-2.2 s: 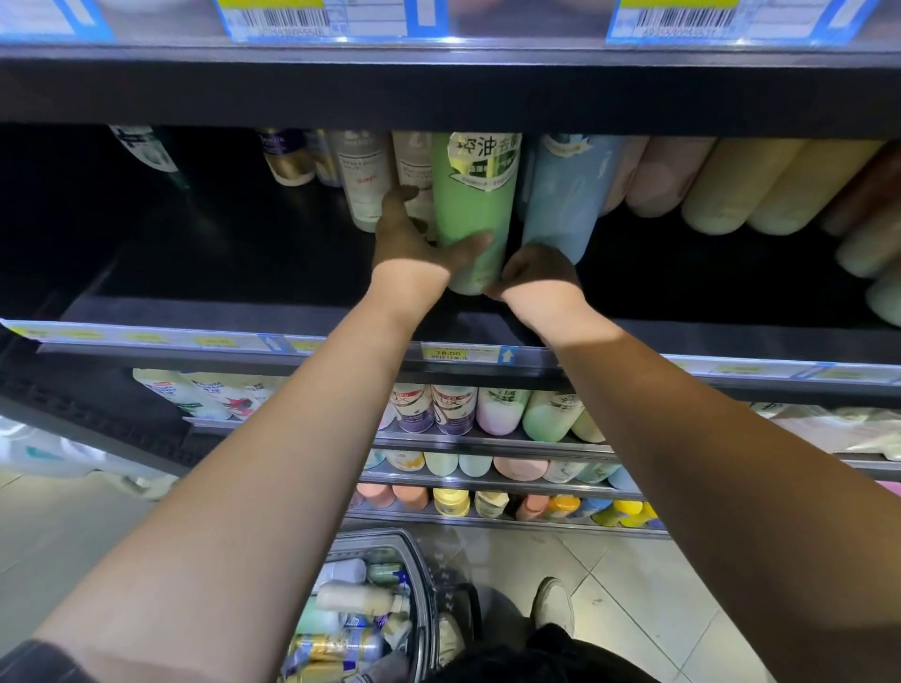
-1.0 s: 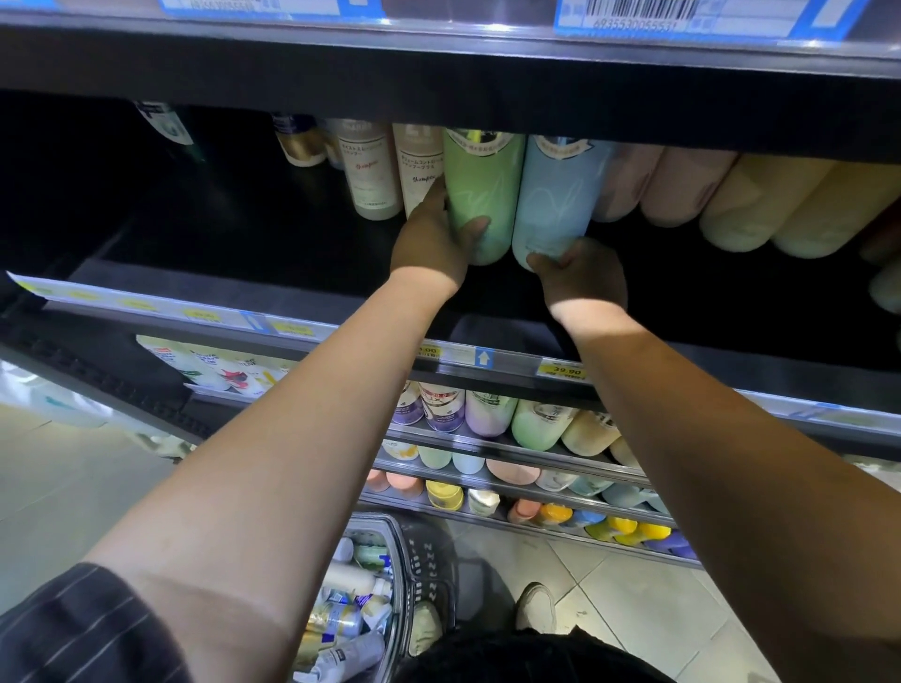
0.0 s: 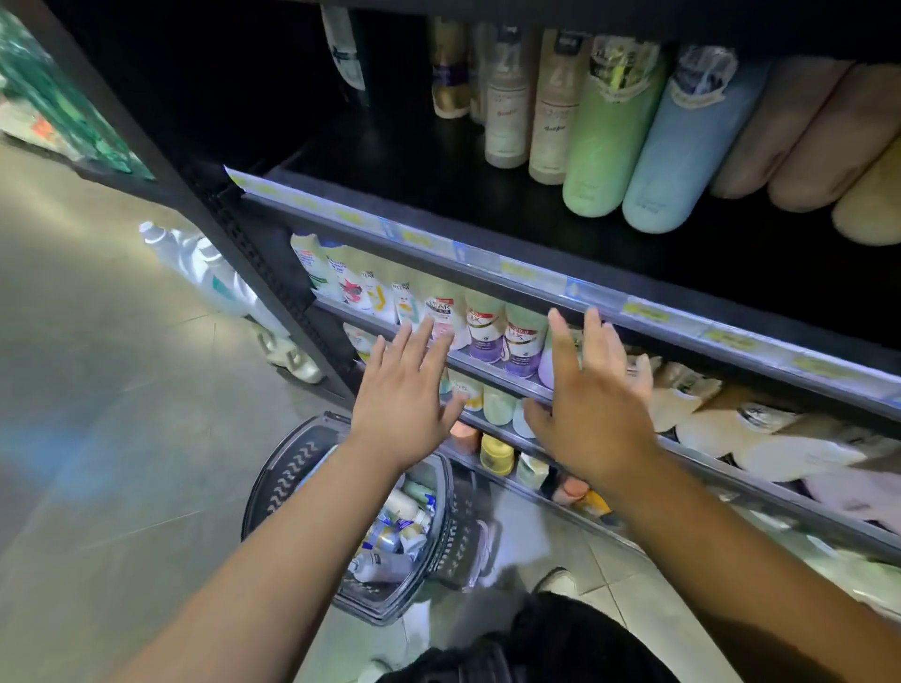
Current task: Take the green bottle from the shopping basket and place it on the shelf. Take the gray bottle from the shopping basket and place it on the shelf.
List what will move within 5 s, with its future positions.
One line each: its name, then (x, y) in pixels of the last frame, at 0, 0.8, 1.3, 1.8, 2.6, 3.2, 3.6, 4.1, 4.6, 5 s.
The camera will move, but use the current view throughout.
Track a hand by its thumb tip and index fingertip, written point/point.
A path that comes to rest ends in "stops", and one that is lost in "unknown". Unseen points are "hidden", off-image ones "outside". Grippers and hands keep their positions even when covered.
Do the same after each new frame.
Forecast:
gray pump bottle: (381, 566) (381, 566) (381, 566) (381, 566) (378, 568) (369, 547) (343, 525) (326, 525) (306, 524) (312, 522)
left hand: (461, 393)/(440, 339) (266, 552)/(260, 501) (254, 531)/(247, 492) (276, 522)/(286, 491) (308, 547)/(313, 523) (314, 539)/(324, 507) (305, 540)/(323, 491) (307, 533)/(312, 501) (306, 503)/(306, 498) (305, 498)/(313, 493)
right hand: (525, 393)/(558, 310) (311, 558)/(327, 488) (298, 520)/(307, 472) (328, 528)/(352, 498) (348, 568)/(355, 560) (353, 538)/(366, 532) (330, 499)/(331, 497) (343, 483)/(340, 491) (371, 474)/(387, 475) (369, 462)/(378, 471)

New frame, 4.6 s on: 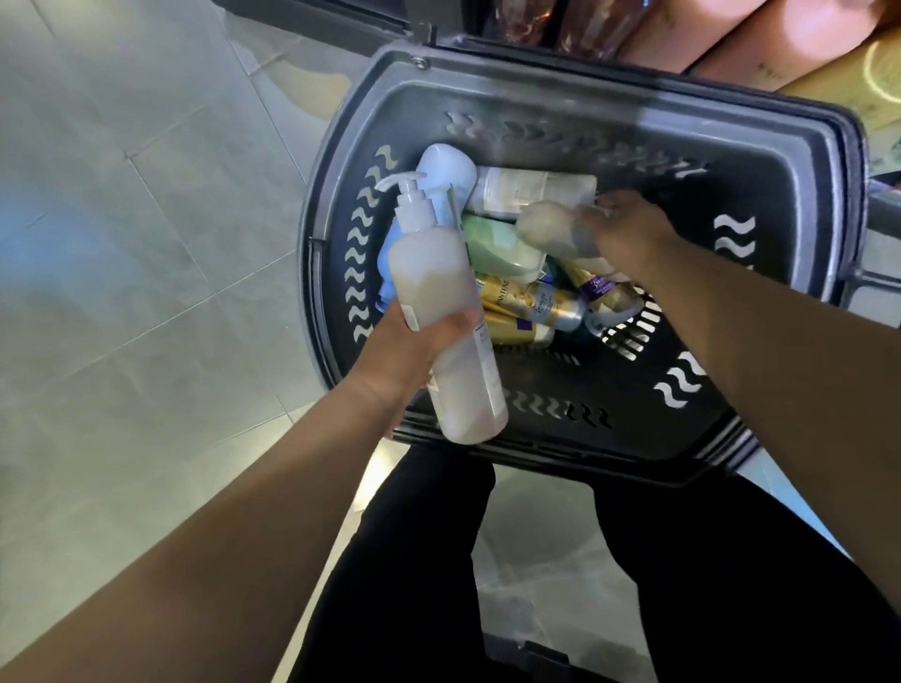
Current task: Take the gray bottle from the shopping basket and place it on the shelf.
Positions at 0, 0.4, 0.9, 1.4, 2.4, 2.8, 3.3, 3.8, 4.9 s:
gray pump bottle: (446, 327) (442, 312) (429, 311) (429, 305) hidden hidden hidden hidden hidden
gray pump bottle: (534, 192) (525, 191) (523, 197) (562, 257) hidden hidden hidden hidden hidden
left hand: (479, 313)/(467, 296) (454, 291)/(454, 270) (442, 274)/(439, 275) (431, 248)/(445, 268) unknown
right hand: (578, 200)/(596, 194) (535, 170)/(546, 187) (512, 180)/(563, 171) (604, 259)/(592, 282) unknown

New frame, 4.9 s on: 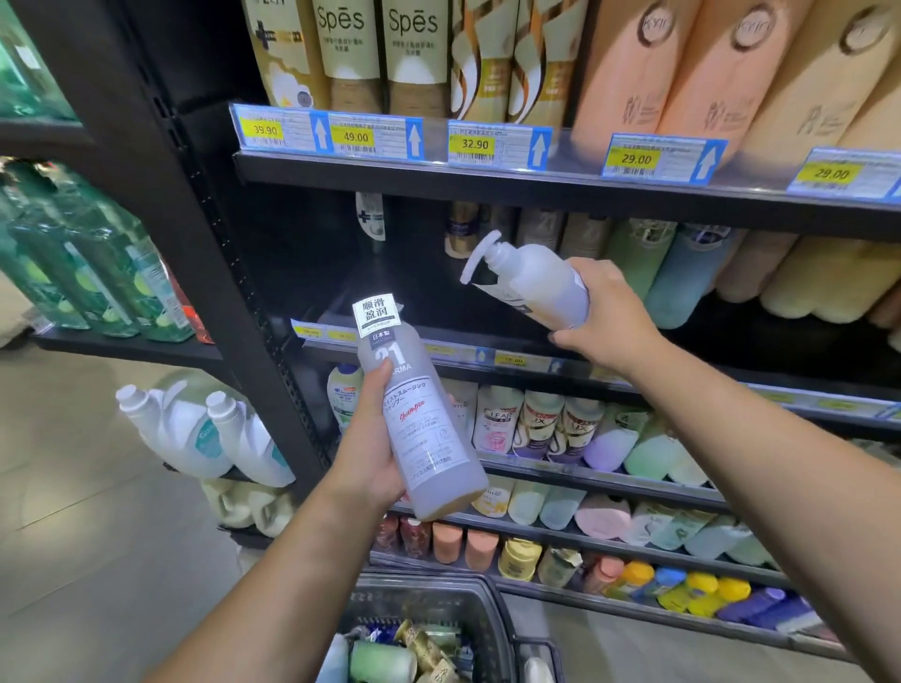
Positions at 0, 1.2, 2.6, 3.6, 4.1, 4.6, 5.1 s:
gray pump bottle: (420, 415) (503, 293) (525, 276) (538, 263) (536, 275) stops
gray pump bottle: (541, 283) (585, 284) (590, 274) (583, 267) (581, 280) stops
left hand: (403, 354)/(438, 379) (493, 261)/(493, 276) (533, 323)/(505, 302) (544, 295)/(516, 267) (515, 324)/(489, 309) (488, 404)/(477, 355) (457, 571)/(432, 512)
right hand: (552, 333)/(559, 270) (556, 316)/(579, 328) (562, 308)/(592, 284) (567, 287)/(599, 280) (579, 320)/(595, 314) (533, 412)/(561, 366) (504, 559)/(513, 503)

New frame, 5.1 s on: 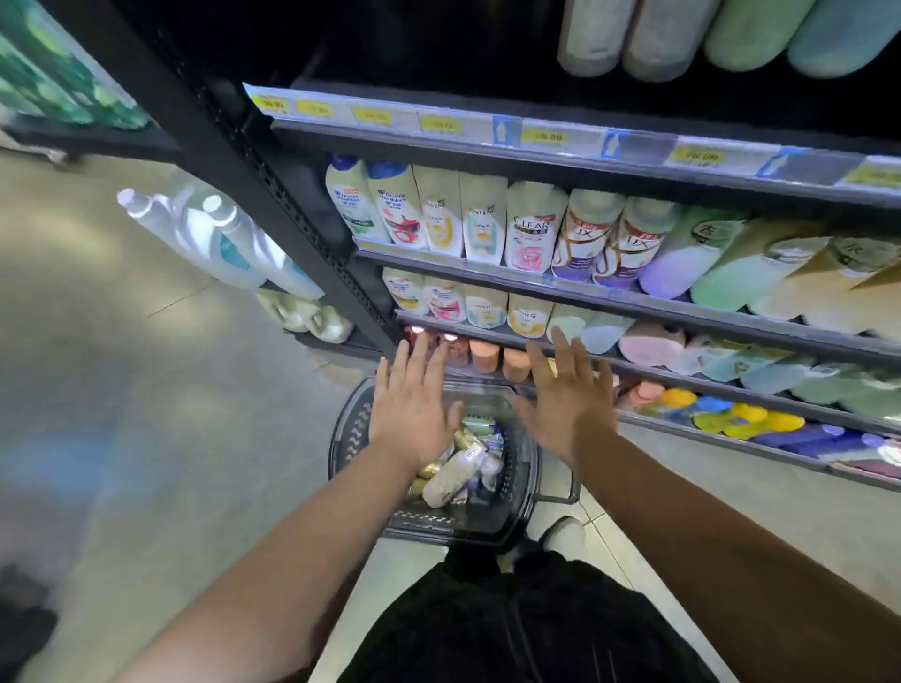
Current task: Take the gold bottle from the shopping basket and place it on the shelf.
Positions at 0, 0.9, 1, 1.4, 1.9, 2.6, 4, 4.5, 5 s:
cream pump bottle: (453, 476) (453, 476) (453, 476) (451, 472) (463, 473) (447, 471) (375, 471) (367, 462) (382, 457)
left hand: (460, 394)/(438, 334) (385, 484)/(377, 447) (372, 479)/(367, 447) (389, 488)/(384, 464) (391, 493)/(384, 470) (411, 493)/(405, 475) (380, 474)/(378, 468) (370, 452)/(372, 458) (386, 452)/(383, 460)
right hand: (514, 386)/(533, 330) (442, 480)/(454, 468) (429, 483)/(444, 477) (430, 475)/(455, 476) (440, 463)/(470, 475) (425, 460)/(443, 457) (413, 458)/(423, 430) (409, 450)/(439, 439) (414, 448)/(432, 443)

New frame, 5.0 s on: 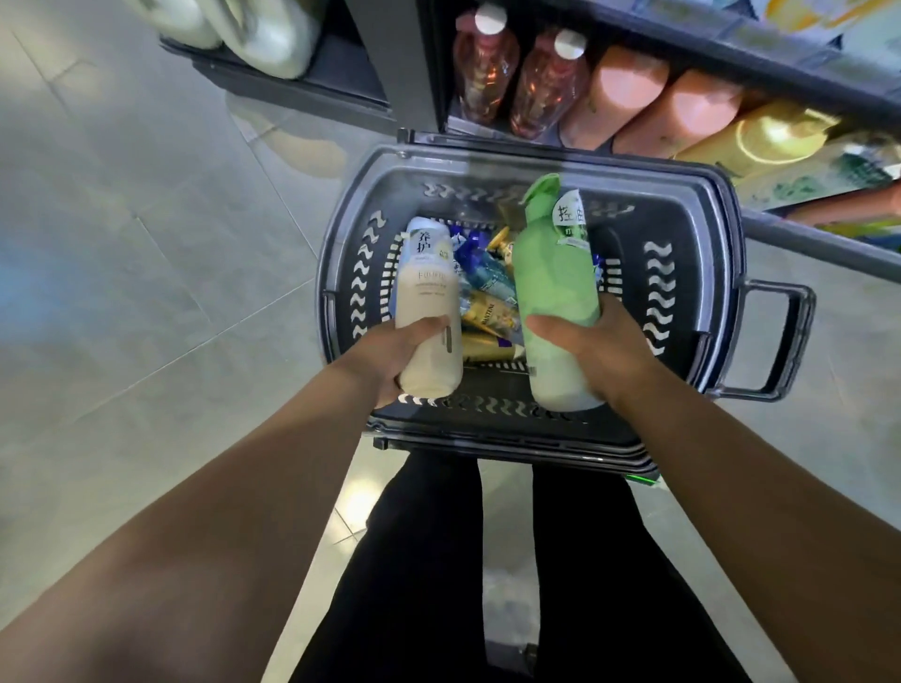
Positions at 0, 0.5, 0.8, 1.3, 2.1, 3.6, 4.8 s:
cream pump bottle: (428, 315) (454, 307) hidden hidden hidden hidden hidden
green pump bottle: (559, 303) (600, 334) hidden hidden hidden hidden hidden
left hand: (451, 317)/(437, 326) (489, 337)/(470, 300) unknown
right hand: (526, 318)/(547, 300) (569, 339)/(581, 320) unknown

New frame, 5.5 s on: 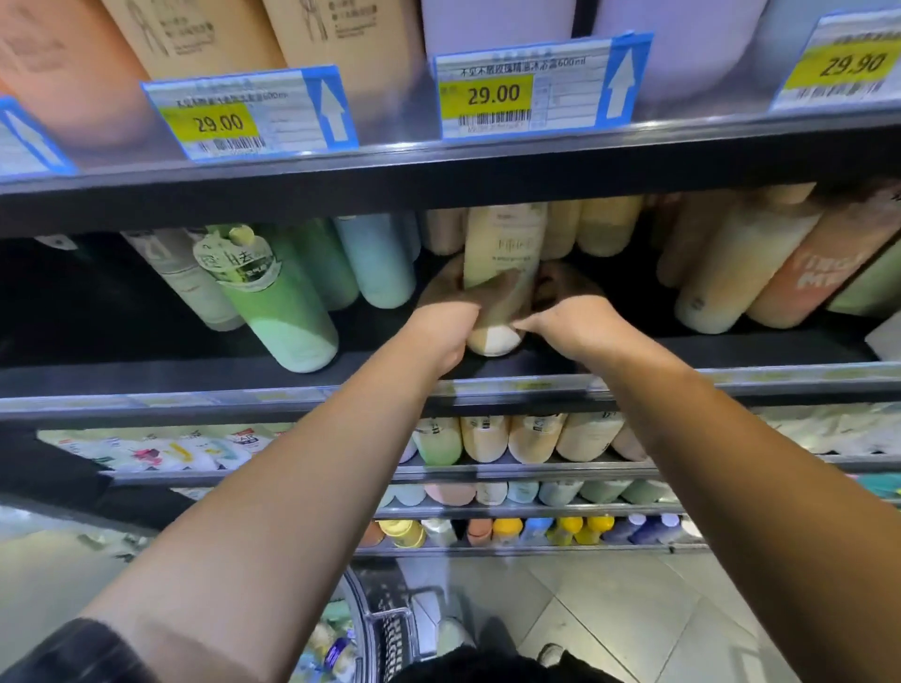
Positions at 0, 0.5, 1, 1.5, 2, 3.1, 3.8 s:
cream pump bottle: (501, 275) (496, 257) (493, 240) (498, 215) (500, 218) (515, 232) hidden
left hand: (514, 272)/(498, 261) (501, 258)/(493, 234) (489, 269)/(472, 247) (487, 254)/(471, 241) (486, 253)/(471, 239) (436, 439)/(397, 396) outside
right hand: (502, 322)/(518, 281) (479, 306)/(517, 264) (483, 290)/(515, 258) (497, 266)/(525, 247) (497, 279)/(518, 266) (501, 425)/(503, 369) outside/(198, 679)

